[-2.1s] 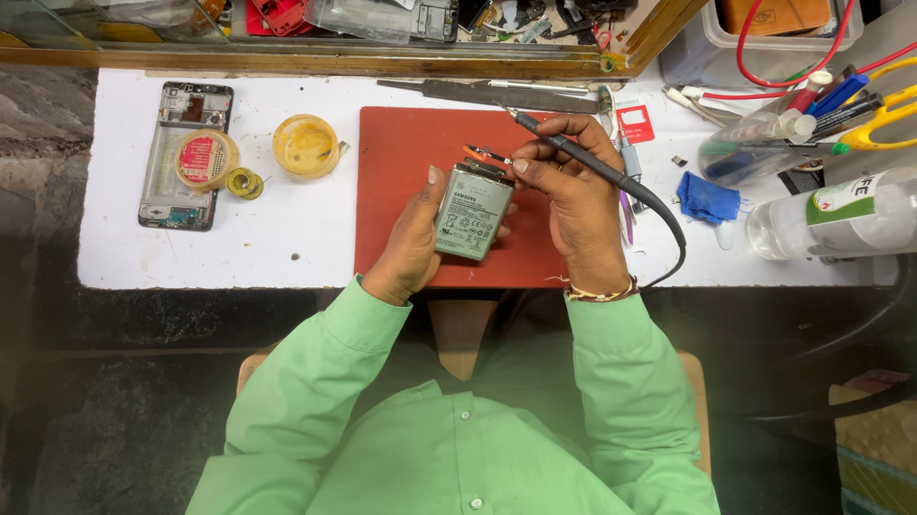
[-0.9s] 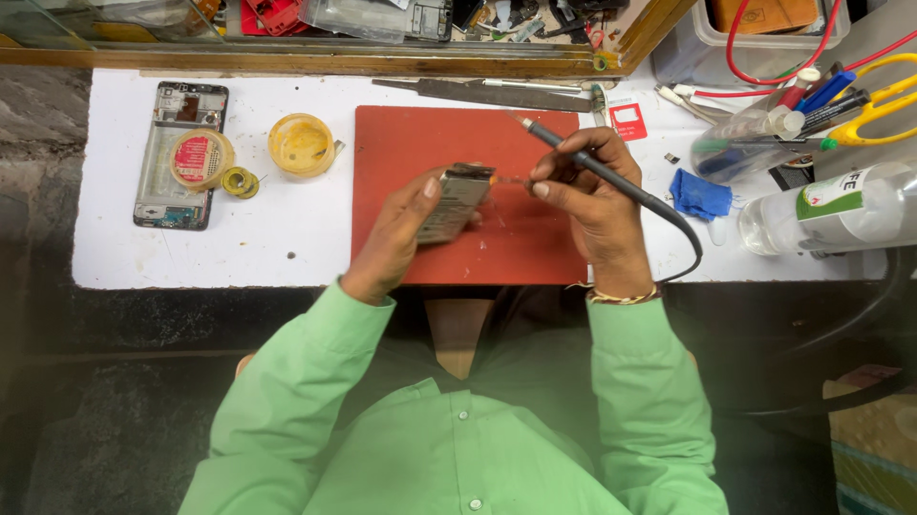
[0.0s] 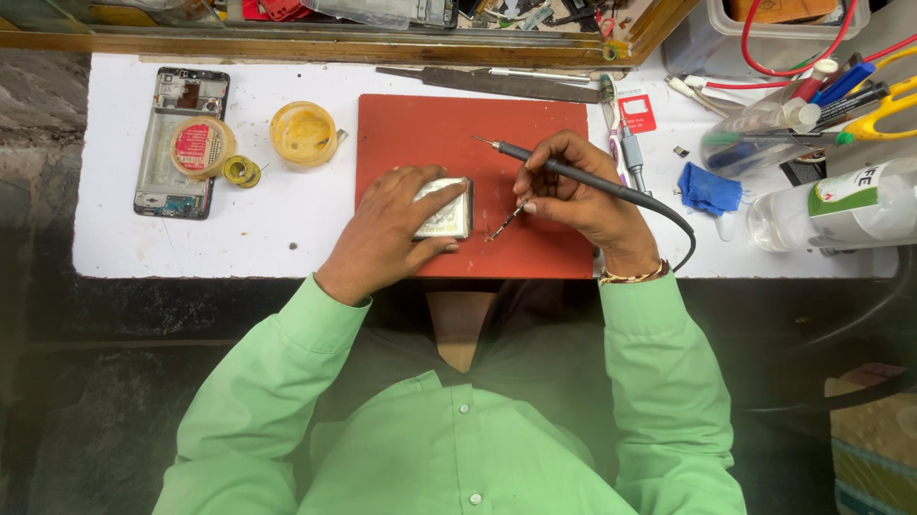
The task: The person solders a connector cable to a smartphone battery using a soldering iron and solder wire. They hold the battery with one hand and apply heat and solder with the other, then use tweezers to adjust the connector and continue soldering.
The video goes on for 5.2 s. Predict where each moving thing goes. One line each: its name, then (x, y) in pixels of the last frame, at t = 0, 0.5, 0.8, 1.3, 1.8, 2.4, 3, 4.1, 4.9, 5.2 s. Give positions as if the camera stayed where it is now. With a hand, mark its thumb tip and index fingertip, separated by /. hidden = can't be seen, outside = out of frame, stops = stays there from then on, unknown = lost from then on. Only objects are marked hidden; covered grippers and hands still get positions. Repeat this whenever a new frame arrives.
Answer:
silver smartphone battery: (434, 209) (445, 208) (434, 209) (421, 205) (421, 205) (446, 212) (445, 206) (433, 202) (402, 202) (402, 202)
orange connector flex cable strip: (506, 222) (506, 226) (502, 228) (498, 227) (498, 200) (495, 217) (500, 209) (491, 216) (505, 220) (504, 223)
black soldering iron: (559, 167) (554, 173) (555, 174) (551, 173) (559, 239) (549, 252) (526, 256) (510, 249) (528, 244) (541, 273)
left hand: (454, 248)/(462, 185) (482, 240)/(484, 199) (456, 232)/(451, 202) (494, 254)/(489, 232) (506, 214)/(500, 216) (472, 226)/(461, 193) (462, 245)/(473, 199) (452, 234)/(449, 192) (485, 236)/(499, 206) (485, 229)/(496, 201)
right hand: (527, 208)/(535, 167) (522, 212)/(527, 168) (520, 211)/(524, 168) (512, 212)/(520, 165) (505, 246)/(541, 214) (504, 242)/(529, 227) (498, 233)/(517, 228) (483, 235)/(501, 228) (512, 227)/(519, 224) (518, 262)/(528, 257)

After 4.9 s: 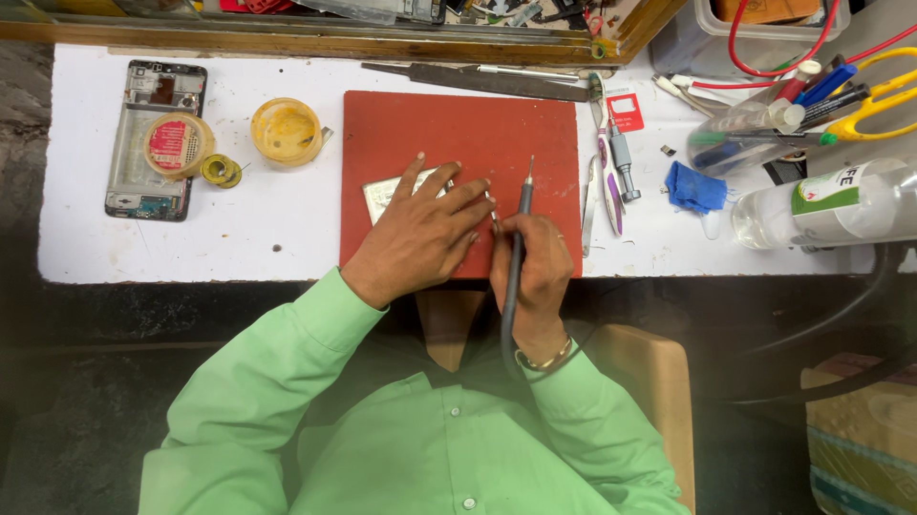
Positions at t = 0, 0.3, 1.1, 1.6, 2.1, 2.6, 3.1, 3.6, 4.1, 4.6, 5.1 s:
silver smartphone battery: (400, 199) (400, 199) (400, 199) (400, 199) (400, 199) (400, 199) (400, 199) (439, 210) (450, 214) stops
black soldering iron: (517, 243) (531, 272) (529, 263) (535, 263) (540, 257) (547, 248) (552, 257) (567, 255) stops
left hand: (474, 235)/(487, 205) (474, 228)/(485, 200) (496, 221)/(484, 210) (496, 221)/(485, 209) (497, 224)/(484, 210) (495, 227)/(485, 207) (467, 208)/(461, 183) (451, 245)/(451, 173) (458, 251)/(456, 203) stops
right hand: (501, 226)/(509, 223) (507, 261)/(518, 256) (507, 254)/(515, 249) (514, 258)/(519, 254) (515, 249)/(525, 251) (514, 242)/(531, 238) (518, 254)/(536, 250) (528, 249)/(553, 245) (530, 250)/(556, 243) (531, 253)/(555, 245) (528, 258)/(551, 251)

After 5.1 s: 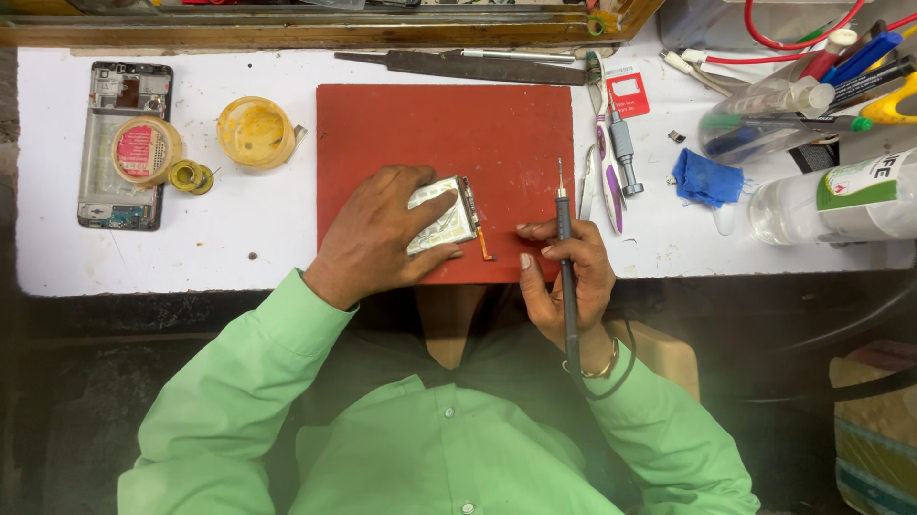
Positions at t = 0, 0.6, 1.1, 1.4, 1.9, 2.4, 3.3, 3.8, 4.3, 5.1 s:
silver smartphone battery: (437, 216) (439, 214) (445, 214) (444, 208) (445, 210) (449, 213) (416, 211) (404, 214) stops
black soldering iron: (566, 257) (569, 254) (566, 246) (554, 251) (543, 257) (536, 263) (567, 242) (436, 304) (366, 268) (379, 266)
curved metal tweezers: (586, 189) (586, 189) (586, 189) (586, 189) (586, 189) (586, 189) (586, 189) (586, 189) (586, 189) (603, 168)
left hand: (455, 255)/(451, 199) (456, 254)/(459, 206) (453, 253)/(458, 206) (450, 256)/(460, 209) (452, 258)/(461, 209) (443, 252)/(454, 215) (430, 244)/(424, 200) (449, 309)/(461, 300) (369, 264)/(385, 259) (383, 270)/(394, 260)
right hand: (526, 256)/(549, 249) (533, 257)/(553, 243) (544, 243)/(542, 222) (527, 239)/(526, 220) (510, 241)/(515, 215) (506, 245)/(508, 221) (543, 226)/(557, 210) (412, 311)/(435, 282) (530, 334)/(528, 320) (608, 180)/(625, 184)

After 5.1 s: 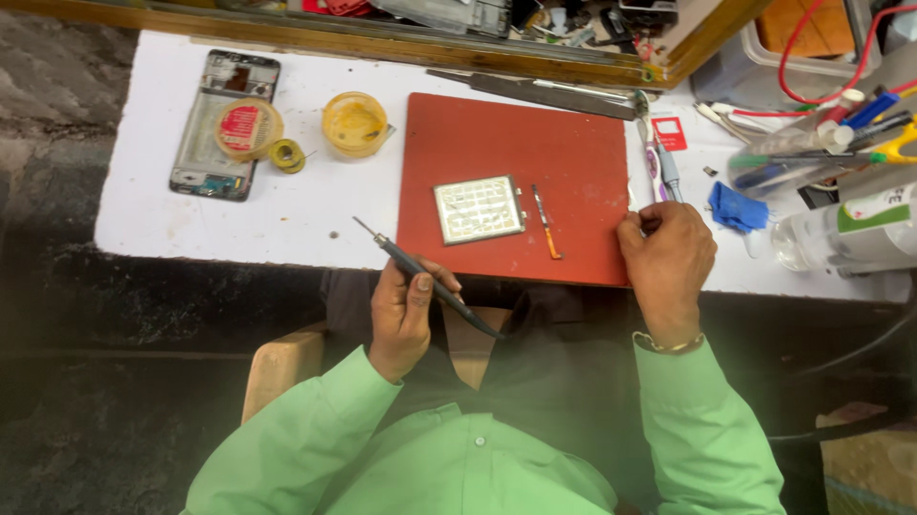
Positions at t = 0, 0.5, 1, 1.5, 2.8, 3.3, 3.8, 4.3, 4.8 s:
black soldering iron: (420, 273) (428, 274) (432, 270) (434, 270) (431, 271) (478, 284) (523, 242) stops
curved metal tweezers: (632, 200) (638, 224) (448, 103) (403, 114) (516, 132) (605, 223) (595, 218) stops
left hand: (425, 276)/(433, 269) (434, 274)/(445, 271) (440, 270)/(450, 265) (444, 271)/(454, 264) (439, 271)/(449, 266) (486, 284)/(495, 279) (536, 257)/(515, 262) (528, 247)/(508, 263) (526, 248)/(500, 267)
right hand: (631, 215)/(645, 220) (639, 192)/(625, 177) (405, 103)/(402, 89) (372, 119)/(373, 108) (499, 141)/(498, 121) (585, 226)/(585, 209) (571, 224)/(572, 204) stops

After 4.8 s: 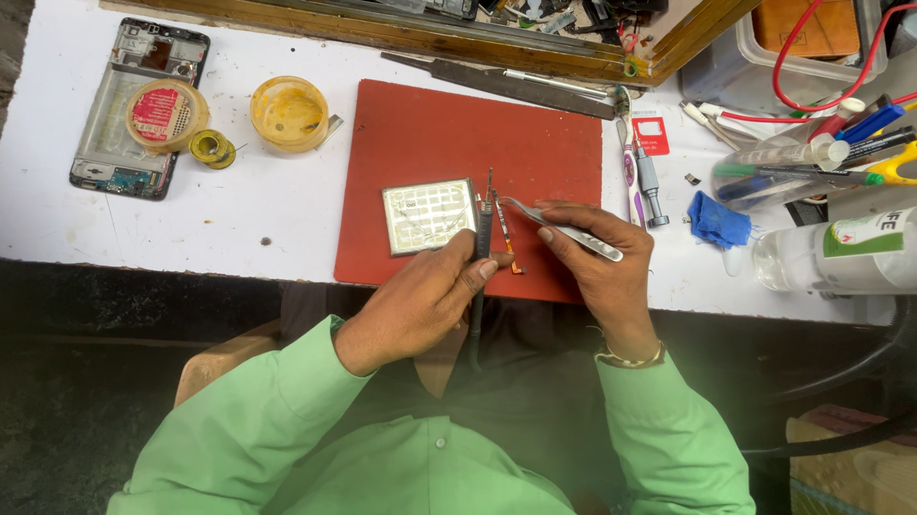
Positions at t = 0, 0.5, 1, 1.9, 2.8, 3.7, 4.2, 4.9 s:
curved metal tweezers: (565, 230) (566, 229) (565, 233) (560, 228) (566, 245) stops
right hand: (544, 232)/(545, 212) (547, 233)/(545, 213) (549, 238)/(544, 222) (547, 232)/(544, 213) (556, 245)/(549, 234) (561, 256)/(549, 242) (553, 247)/(547, 234) (554, 245)/(546, 234)

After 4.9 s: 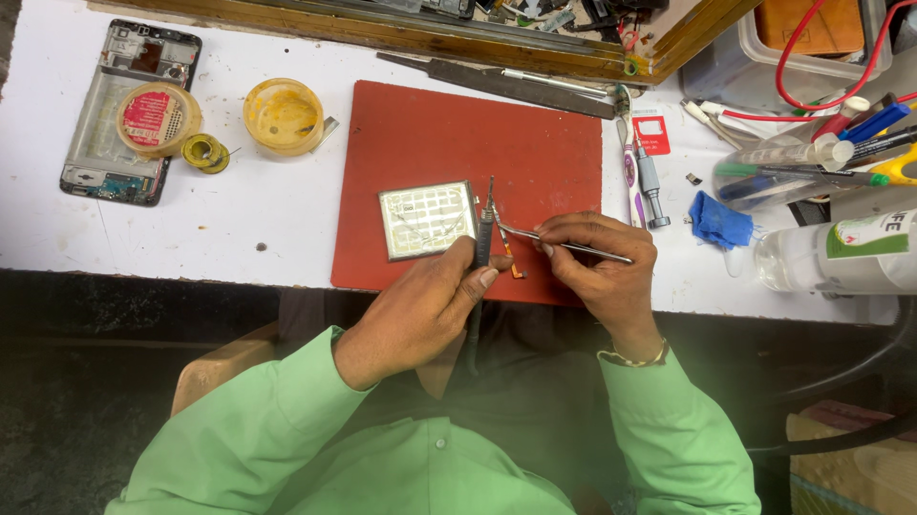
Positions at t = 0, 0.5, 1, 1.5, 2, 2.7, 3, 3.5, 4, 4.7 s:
curved metal tweezers: (567, 245) (580, 245) (576, 239) (580, 222) (574, 215) (576, 213) (578, 225) (584, 241) (580, 239) (580, 228)
right hand: (554, 245)/(546, 234) (561, 246)/(555, 238) (558, 238)/(554, 231) (565, 219)/(560, 216) (565, 211)/(558, 215) (564, 207)/(560, 213) (563, 229)/(566, 215) (562, 244)/(567, 237) (560, 242)/(562, 235) (558, 231)/(561, 220)

